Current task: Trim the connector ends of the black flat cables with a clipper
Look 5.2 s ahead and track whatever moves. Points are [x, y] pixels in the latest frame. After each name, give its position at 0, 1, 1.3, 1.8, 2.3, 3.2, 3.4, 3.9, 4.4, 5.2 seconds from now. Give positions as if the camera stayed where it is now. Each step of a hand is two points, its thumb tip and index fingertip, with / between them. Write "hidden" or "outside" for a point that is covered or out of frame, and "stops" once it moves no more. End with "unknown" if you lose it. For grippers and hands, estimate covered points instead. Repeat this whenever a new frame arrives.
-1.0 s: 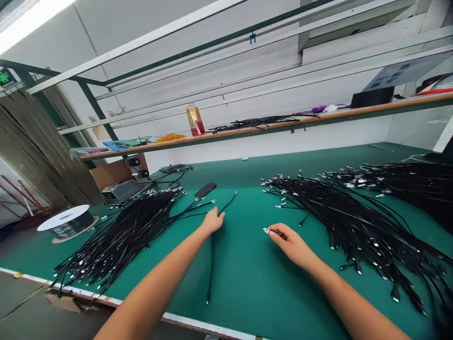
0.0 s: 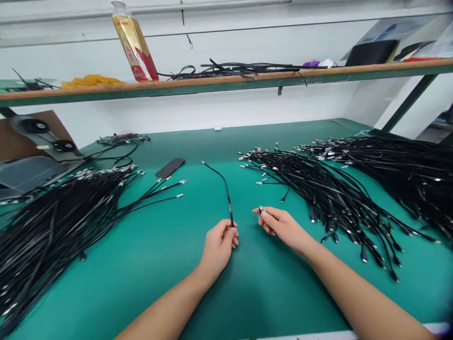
metal nail clipper: [261, 211] [251, 230] [248, 231] [249, 233] [250, 235] [250, 229] [251, 230] [251, 230] [249, 233] [248, 235]
black flat cable: [226, 186] [233, 193] [234, 193] [235, 194] [236, 196] [235, 193] [233, 192] [233, 192] [229, 197] [230, 197]
left hand: [237, 223]/[238, 226] [239, 235]/[245, 222] [240, 237]/[245, 223] [240, 238]/[246, 224] [240, 238]/[247, 225] [239, 237]/[246, 226] [237, 232]/[242, 229] [241, 236]/[240, 230] [241, 237]/[246, 223] [240, 238]/[247, 226]
right hand: [259, 212]/[255, 218] [247, 233]/[247, 239] [246, 233]/[245, 238] [247, 234]/[247, 243] [248, 238]/[252, 247] [246, 232]/[248, 238] [248, 230]/[248, 238] [247, 233]/[248, 238] [247, 236]/[246, 241] [246, 238]/[248, 245]

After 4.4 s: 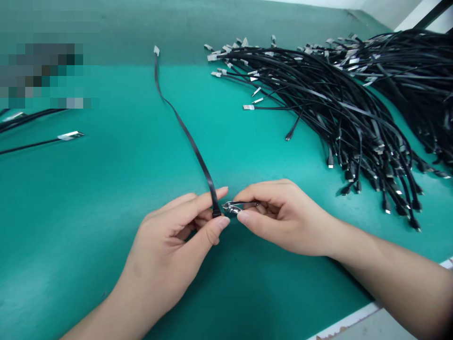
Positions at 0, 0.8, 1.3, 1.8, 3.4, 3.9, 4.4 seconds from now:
left hand: [221, 216]/[231, 189] [220, 217]/[231, 194] [220, 219]/[234, 200] [223, 220]/[234, 202] unknown
right hand: [234, 217]/[232, 220] [234, 220]/[236, 228] [235, 219]/[238, 231] [237, 215]/[242, 229] unknown

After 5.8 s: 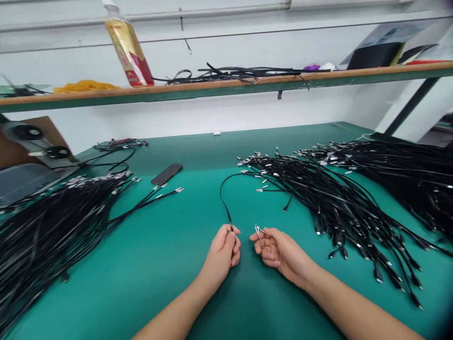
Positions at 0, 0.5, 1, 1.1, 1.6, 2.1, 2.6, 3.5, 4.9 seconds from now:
metal nail clipper: [258, 235] [252, 241] [249, 240] [249, 240] [249, 238] [250, 236] [250, 236] [250, 241] [254, 237]
black flat cable: [221, 189] [225, 189] [227, 191] [226, 192] [226, 193] [225, 195] stops
left hand: [236, 227]/[240, 236] [241, 238]/[246, 228] [242, 241]/[247, 227] [242, 241]/[247, 227] [244, 242]/[248, 226] [245, 242]/[247, 226] [245, 243]/[248, 226] [247, 246]/[252, 228] [245, 243]/[248, 226]
right hand: [261, 227]/[251, 239] [250, 242]/[247, 248] [247, 242]/[244, 252] [247, 242]/[245, 252] [246, 240]/[247, 251] [245, 238]/[244, 245] [245, 238]/[243, 245] [247, 244]/[250, 255] [250, 241]/[251, 239]

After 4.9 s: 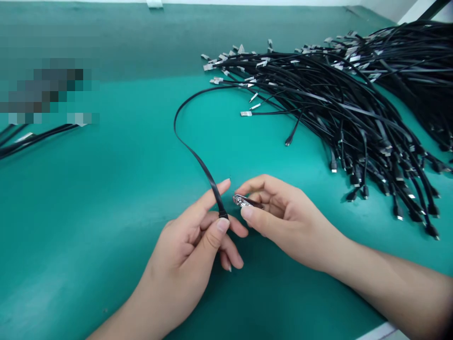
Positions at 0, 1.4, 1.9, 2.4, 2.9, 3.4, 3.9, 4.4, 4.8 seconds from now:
metal nail clipper: [245, 202] [246, 212] [246, 213] [246, 214] [245, 212] [255, 216] [251, 224] [248, 230] [248, 226]
black flat cable: [175, 127] [185, 133] [186, 133] [188, 133] [183, 132] [176, 131] [182, 125] [177, 128] [182, 124]
left hand: [228, 215]/[229, 181] [227, 221]/[246, 188] [228, 221]/[249, 188] [225, 224]/[252, 194] [224, 222]/[240, 185] [224, 218]/[229, 182] [226, 219]/[232, 185] [227, 217]/[235, 188] [224, 217]/[239, 192]
right hand: [237, 212]/[238, 206] [246, 218]/[242, 217] [247, 218]/[244, 220] [245, 220]/[252, 235] [248, 215]/[248, 227] [257, 218]/[236, 208] [253, 229]/[241, 237] [249, 234]/[241, 242] [249, 233]/[240, 242]

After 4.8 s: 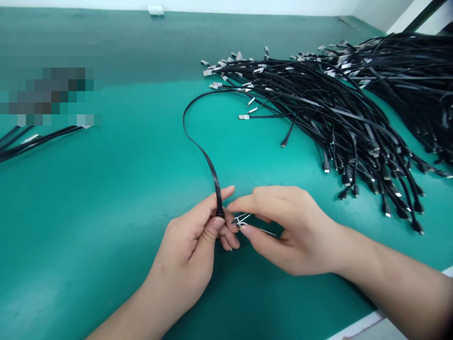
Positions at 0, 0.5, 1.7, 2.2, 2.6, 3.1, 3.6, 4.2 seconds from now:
metal nail clipper: [246, 221] [246, 218] [249, 201] [242, 212] [241, 214] [241, 215] [242, 217] [250, 197]
black flat cable: [185, 127] [186, 131] [173, 105] [175, 117] [176, 118] [177, 119] [179, 120] [182, 110]
left hand: [223, 213]/[238, 190] [221, 215]/[240, 194] [235, 221]/[218, 237] [238, 224]/[223, 237] [239, 226]/[226, 238] [238, 226]/[225, 239] [239, 226]/[227, 239] [237, 225]/[233, 235]
right hand: [247, 227]/[239, 235] [248, 226]/[241, 225] [248, 206]/[244, 217] [240, 218]/[238, 227] [240, 219]/[238, 228] [241, 219]/[239, 231] [242, 221]/[244, 234] [247, 200]/[244, 211]

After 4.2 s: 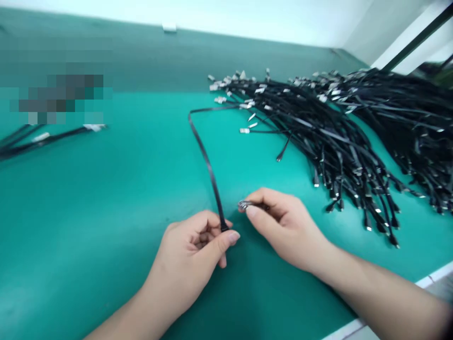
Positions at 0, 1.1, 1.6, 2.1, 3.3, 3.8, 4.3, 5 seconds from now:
metal nail clipper: [246, 206] hidden [240, 201] [235, 193] [245, 195] [261, 186] [256, 185] [237, 206]
black flat cable: [192, 125] outside hidden hidden hidden hidden hidden hidden
black flat cable: hidden hidden hidden hidden hidden hidden [204, 139] [215, 143]
left hand: [234, 232]/[229, 241] [360, 107]/[343, 100] [63, 246]/[47, 228] outside unknown
right hand: [244, 209]/[241, 218] [253, 187]/[243, 177] [240, 194]/[235, 213] [235, 194]/[232, 200] [241, 195]/[238, 205] [261, 181]/[250, 191] [261, 194]/[242, 190] [237, 218]/[228, 215]

